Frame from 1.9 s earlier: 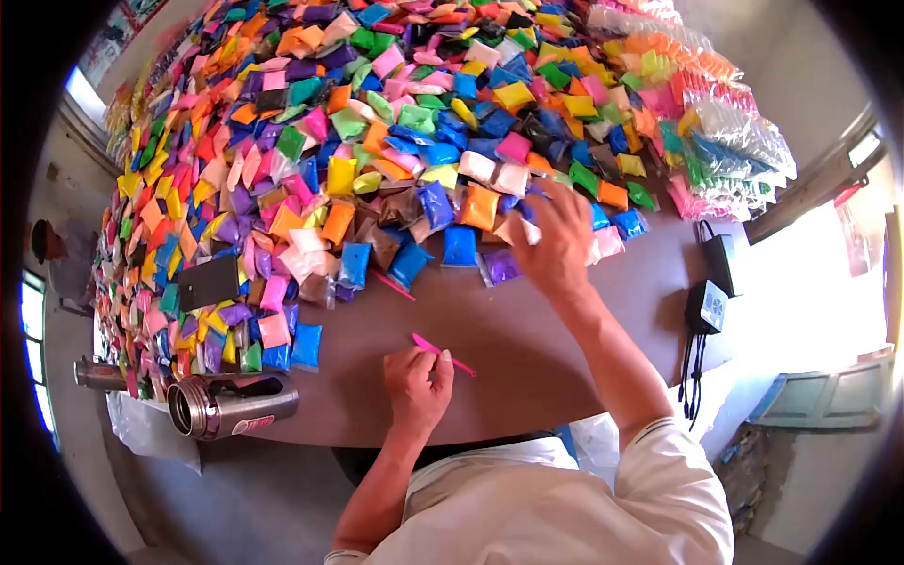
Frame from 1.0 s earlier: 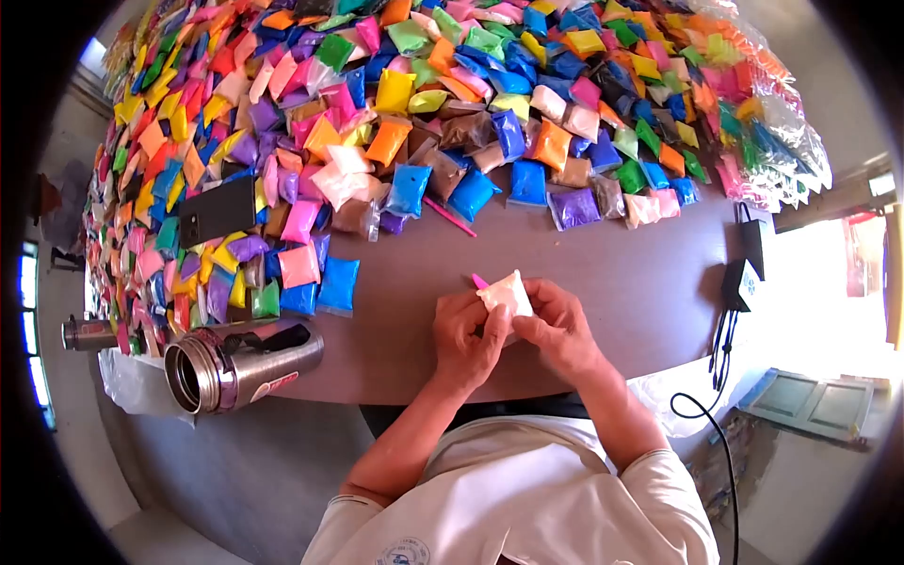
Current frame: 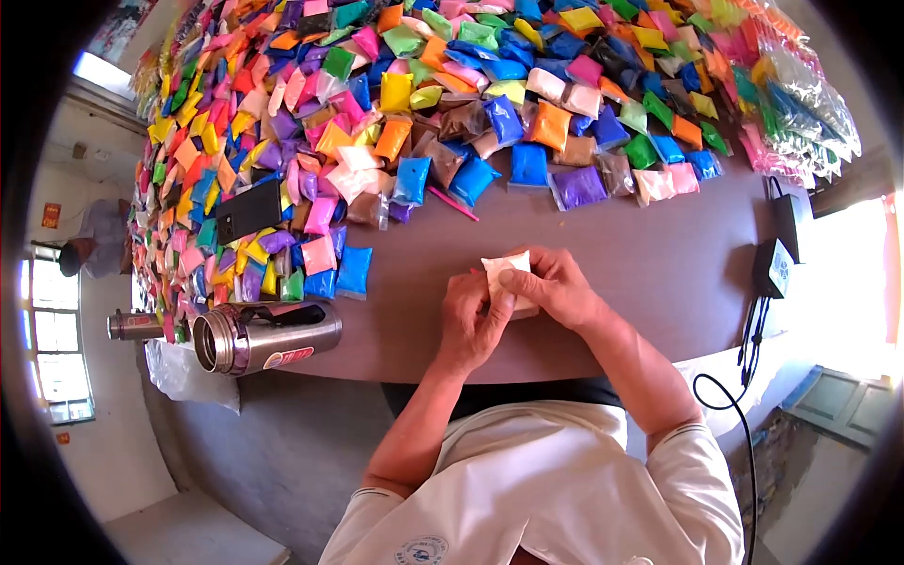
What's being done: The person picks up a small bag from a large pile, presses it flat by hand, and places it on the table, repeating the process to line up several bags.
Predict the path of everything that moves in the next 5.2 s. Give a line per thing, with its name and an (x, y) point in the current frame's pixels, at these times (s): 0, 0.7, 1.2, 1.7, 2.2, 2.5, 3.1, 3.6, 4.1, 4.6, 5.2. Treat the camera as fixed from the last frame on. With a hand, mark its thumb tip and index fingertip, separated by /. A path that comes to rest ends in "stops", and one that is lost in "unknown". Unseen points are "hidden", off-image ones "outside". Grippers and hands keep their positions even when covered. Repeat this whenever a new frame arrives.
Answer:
small cream clay bag: (508, 278) (518, 260) (511, 274) (514, 278) (516, 269) (516, 275) (516, 272) stops
left hand: (515, 292)/(505, 294) (518, 294)/(516, 295) (517, 305)/(512, 292) (522, 303)/(522, 294) (527, 296)/(519, 293) (530, 303)/(522, 301) (525, 297)/(526, 295) stops

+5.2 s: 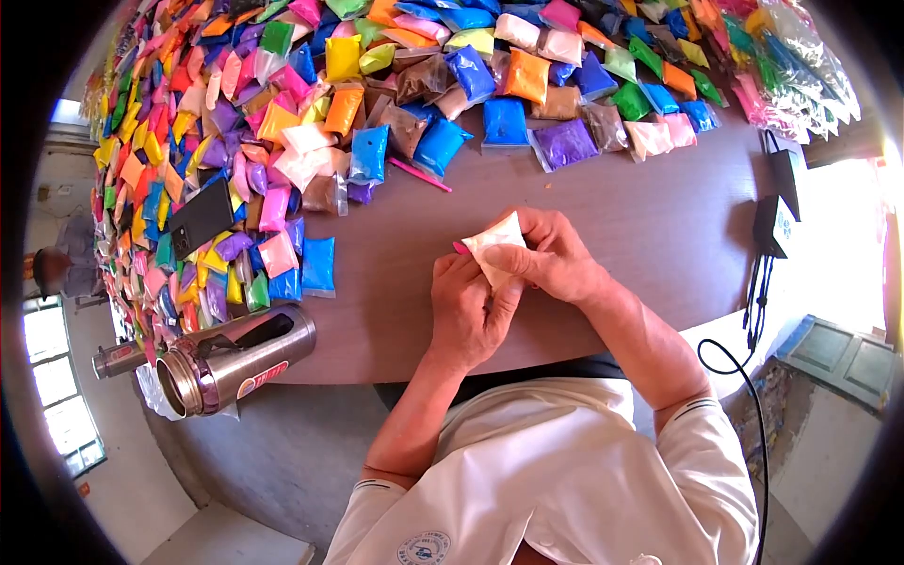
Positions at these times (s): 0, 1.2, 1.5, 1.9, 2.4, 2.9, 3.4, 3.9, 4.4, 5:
left hand: (522, 278)/(516, 273) (512, 273)/(511, 277) (512, 276)/(513, 279) (518, 278)/(517, 277) (520, 274)/(515, 275) (518, 274)/(518, 276) (515, 277)/(512, 280) (502, 274)/(510, 282) (489, 271)/(501, 292) (497, 275)/(509, 276)
right hand: (491, 252)/(479, 246) (506, 239)/(484, 235) (498, 252)/(486, 244) (498, 243)/(485, 242) (492, 263)/(477, 249) (499, 238)/(481, 243) (496, 253)/(483, 246) (509, 239)/(490, 229) (521, 272)/(487, 243) (496, 254)/(484, 239)

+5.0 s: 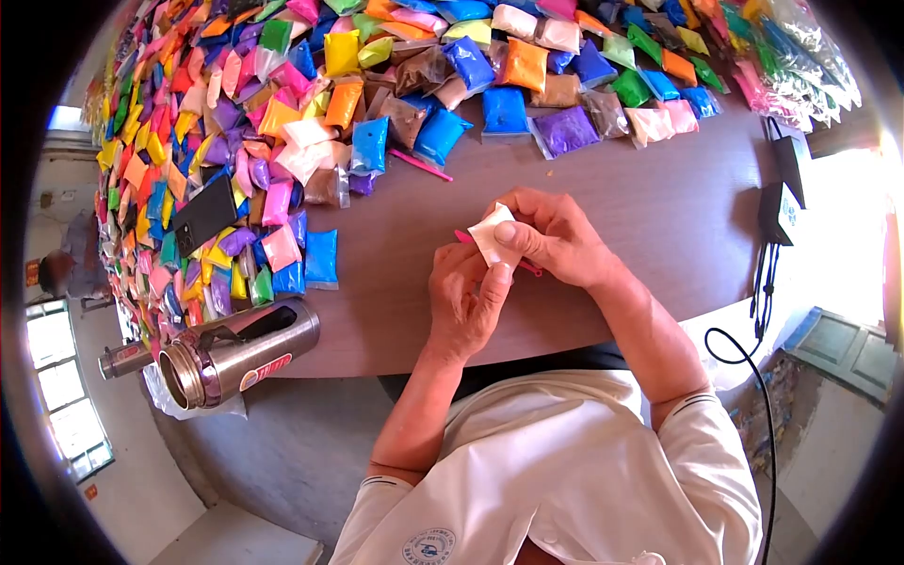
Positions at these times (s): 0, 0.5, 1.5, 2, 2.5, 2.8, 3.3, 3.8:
small cream clay bag: (494, 237) (494, 238) (491, 230) (502, 232) (497, 222) (523, 222) (511, 288) (488, 328)
pink plastic sculpting knife: (468, 239) (468, 239) (468, 239) (468, 239) (468, 239) (466, 226) (508, 199) (508, 199)
left hand: (498, 261)/(511, 263) (519, 269)/(518, 263) (515, 260)/(510, 261) (521, 261)/(512, 264) (507, 257)/(501, 270) (474, 264)/(488, 289) (465, 334)/(474, 342) (470, 326)/(476, 324)
right hand: (497, 239)/(485, 226) (500, 246)/(492, 230) (494, 232)/(479, 234) (512, 231)/(496, 232) (507, 233)/(493, 235) (536, 203)/(504, 221) (522, 290)/(511, 285) (505, 333)/(485, 301)

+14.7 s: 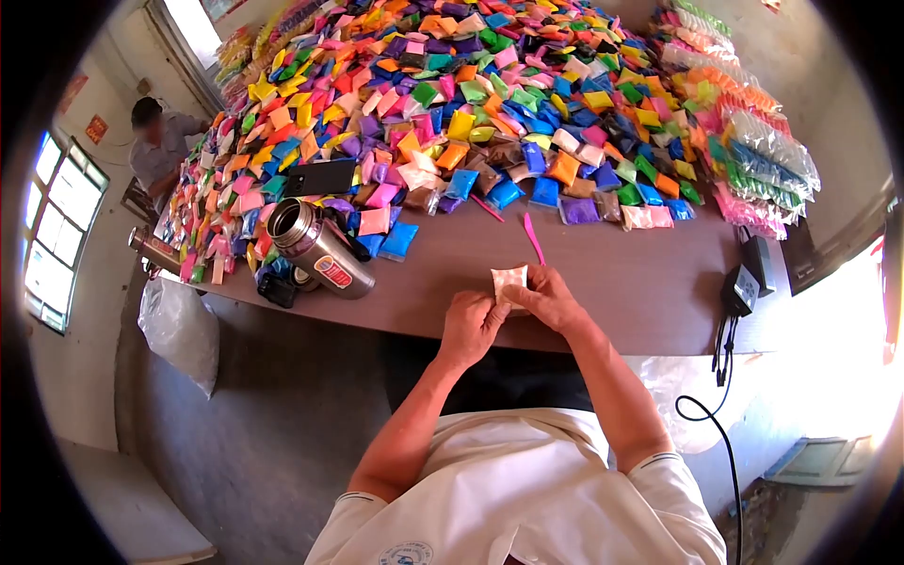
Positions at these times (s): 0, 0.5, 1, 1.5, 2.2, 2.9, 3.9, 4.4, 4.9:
small cream clay bag: (510, 287) (509, 288) (512, 262) (436, 247) (437, 246) stops
small pale peach clay bag: (637, 218) (637, 218) (637, 218) (637, 218) (637, 218) (637, 218) (546, 266) (513, 297) (509, 298)
right hand: (504, 289)/(502, 284) (504, 287)/(501, 287) (516, 257)/(513, 259) (436, 240)/(440, 221) (433, 252)/(436, 239) (484, 249)/(486, 244) (567, 273)/(556, 254) (525, 307)/(515, 289) (508, 295)/(506, 280)

